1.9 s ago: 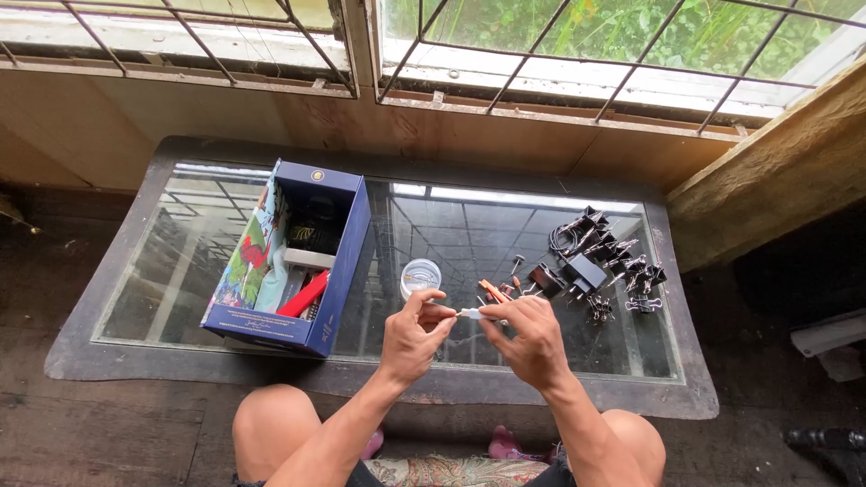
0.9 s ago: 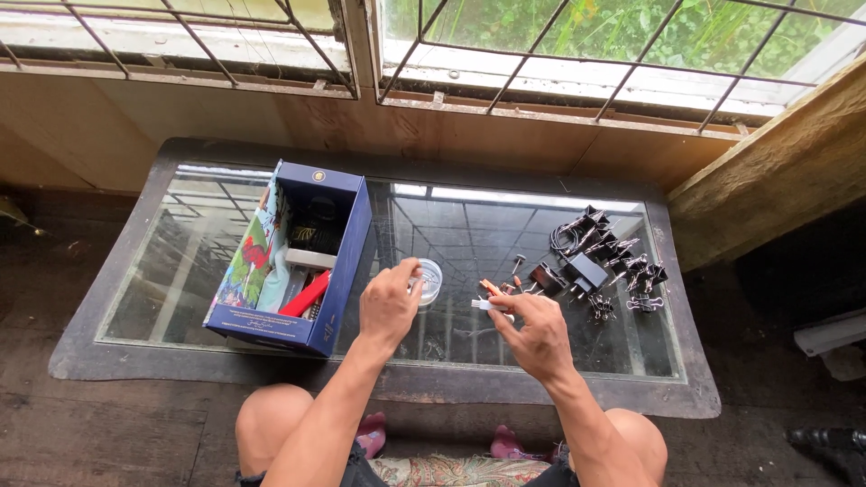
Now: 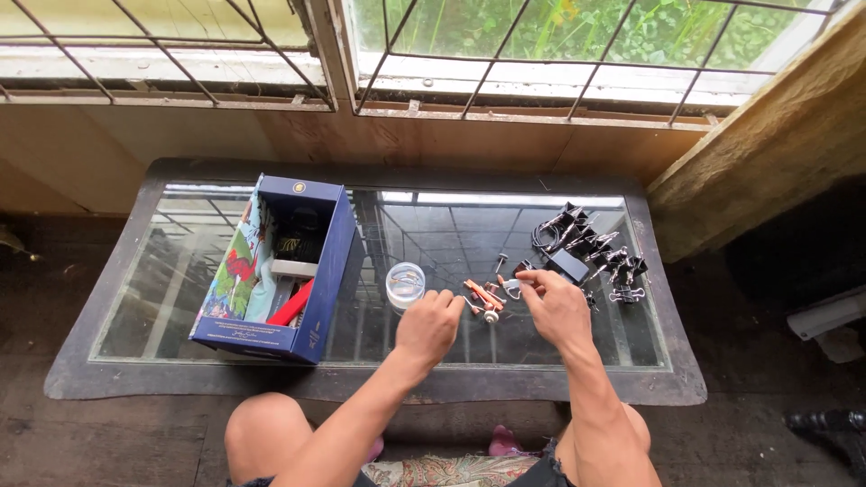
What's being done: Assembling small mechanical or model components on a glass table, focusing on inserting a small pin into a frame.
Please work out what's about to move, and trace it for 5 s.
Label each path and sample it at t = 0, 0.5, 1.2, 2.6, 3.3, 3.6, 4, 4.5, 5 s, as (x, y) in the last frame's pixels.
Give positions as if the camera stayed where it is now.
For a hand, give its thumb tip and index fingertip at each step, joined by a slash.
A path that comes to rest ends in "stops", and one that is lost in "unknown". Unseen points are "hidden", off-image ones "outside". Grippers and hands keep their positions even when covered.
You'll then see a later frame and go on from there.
small white connector piece: (513, 284) (517, 281) (494, 289) (454, 294) (450, 302) stops
left hand: (457, 310)/(454, 310) (467, 287)/(466, 286) (451, 319)/(451, 317) (432, 301)/(433, 290) (435, 309)/(430, 295) stops
right hand: (523, 288)/(518, 278) (528, 285)/(522, 273) (503, 293)/(500, 280) (455, 295)/(448, 285) (446, 306)/(452, 299) (443, 310)/(447, 303) (444, 311)/(447, 305) (446, 308)/(450, 303) (444, 307)/(443, 300)

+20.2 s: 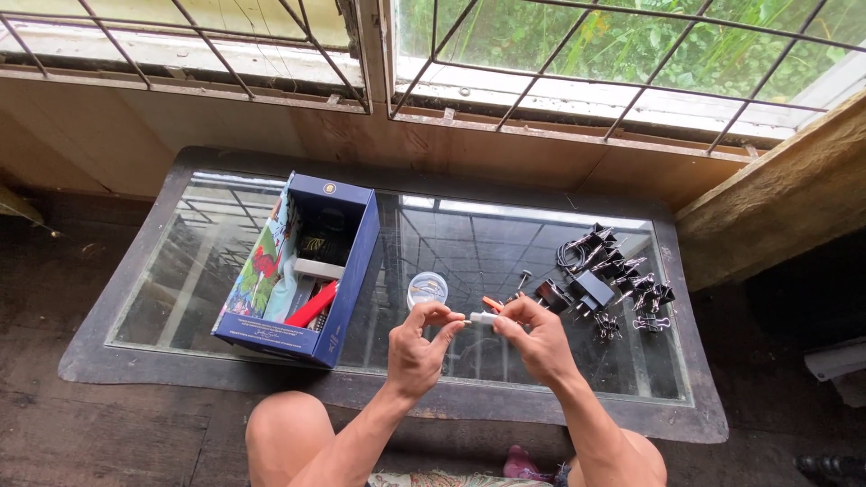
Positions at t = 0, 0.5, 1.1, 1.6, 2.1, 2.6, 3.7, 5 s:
small white connector piece: (484, 318) (482, 319) (481, 312) (490, 307) (523, 295) (547, 287) (544, 286) (482, 311)
small brass pin: (465, 321) (463, 319) (449, 305) (430, 282) (433, 286) hidden hidden hidden
left hand: (462, 323)/(451, 314) (459, 320)/(445, 310) (446, 309)/(437, 303) (427, 288)/(426, 281) (428, 288)/(425, 287) (504, 305)/(508, 301) (509, 299)/(507, 303) (458, 310)/(464, 307)
right hand: (491, 318)/(491, 321) (490, 320)/(493, 322) (488, 317)/(489, 317) (500, 311)/(504, 313) (535, 295)/(534, 295) (551, 293)/(552, 284) (552, 292)/(550, 282) (489, 313)/(485, 304)

